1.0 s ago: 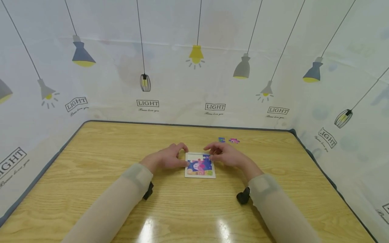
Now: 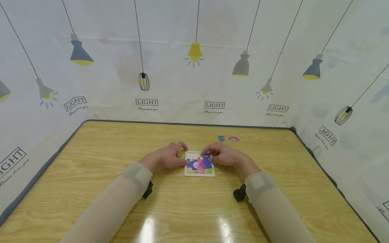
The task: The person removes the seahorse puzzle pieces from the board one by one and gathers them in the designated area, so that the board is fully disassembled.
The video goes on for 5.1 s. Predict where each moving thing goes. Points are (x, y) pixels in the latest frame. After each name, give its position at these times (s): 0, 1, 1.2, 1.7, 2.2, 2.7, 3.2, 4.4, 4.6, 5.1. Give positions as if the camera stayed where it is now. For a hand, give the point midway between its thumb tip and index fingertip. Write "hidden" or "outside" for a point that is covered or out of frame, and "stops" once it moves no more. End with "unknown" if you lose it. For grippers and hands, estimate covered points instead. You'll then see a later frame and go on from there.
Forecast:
dark blue corner puzzle piece: (207, 157) (207, 157) (207, 157) (207, 155) (208, 155) (207, 155) (206, 155) (227, 153) (233, 154) (247, 153)
right hand: (206, 156) (206, 156) (207, 156) (207, 153) (207, 154) (206, 153) (207, 154) (227, 152) (233, 152) (245, 152)

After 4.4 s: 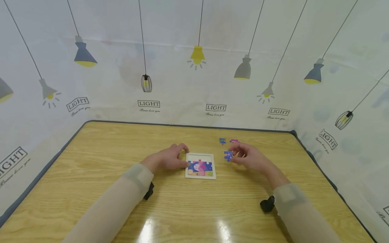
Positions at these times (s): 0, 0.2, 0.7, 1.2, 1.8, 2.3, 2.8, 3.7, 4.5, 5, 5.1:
dark blue corner puzzle piece: (229, 155) (234, 156) (247, 156) (251, 155) (249, 145) (248, 143) stops
right hand: (228, 154) (234, 155) (246, 154) (249, 153) (249, 144) (247, 142) stops

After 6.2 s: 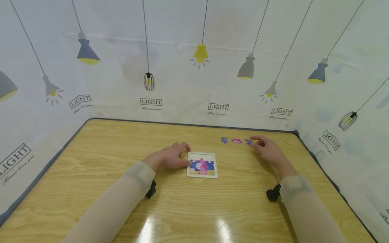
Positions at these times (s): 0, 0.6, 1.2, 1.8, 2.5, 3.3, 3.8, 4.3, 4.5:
right hand: (247, 140) (217, 147) (199, 154) (197, 161) stops

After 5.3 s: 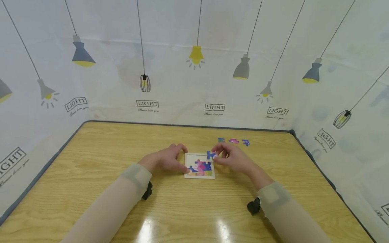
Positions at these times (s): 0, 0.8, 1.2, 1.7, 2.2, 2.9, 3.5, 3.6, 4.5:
blue and white puzzle piece: (211, 155) (226, 155) (223, 150) stops
right hand: (213, 154) (226, 154) (224, 149) (224, 148) (225, 148) (225, 149) (226, 149) (227, 150) (210, 161)

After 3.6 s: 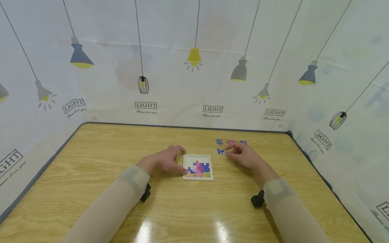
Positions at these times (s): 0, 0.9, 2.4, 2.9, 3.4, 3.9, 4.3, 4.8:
right hand: (225, 151) (208, 162) (199, 164) stops

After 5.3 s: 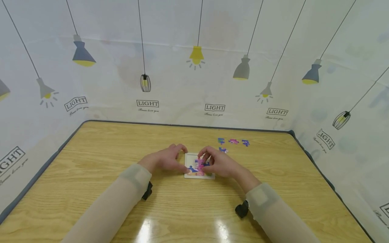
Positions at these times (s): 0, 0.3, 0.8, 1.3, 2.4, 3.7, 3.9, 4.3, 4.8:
pink seahorse body puzzle piece: (200, 164) (201, 162) (200, 165) (197, 167) (210, 154) (237, 152) stops
right hand: (200, 161) (201, 159) (201, 163) (196, 166) (211, 150) (237, 150) (236, 148) (235, 149) (234, 150)

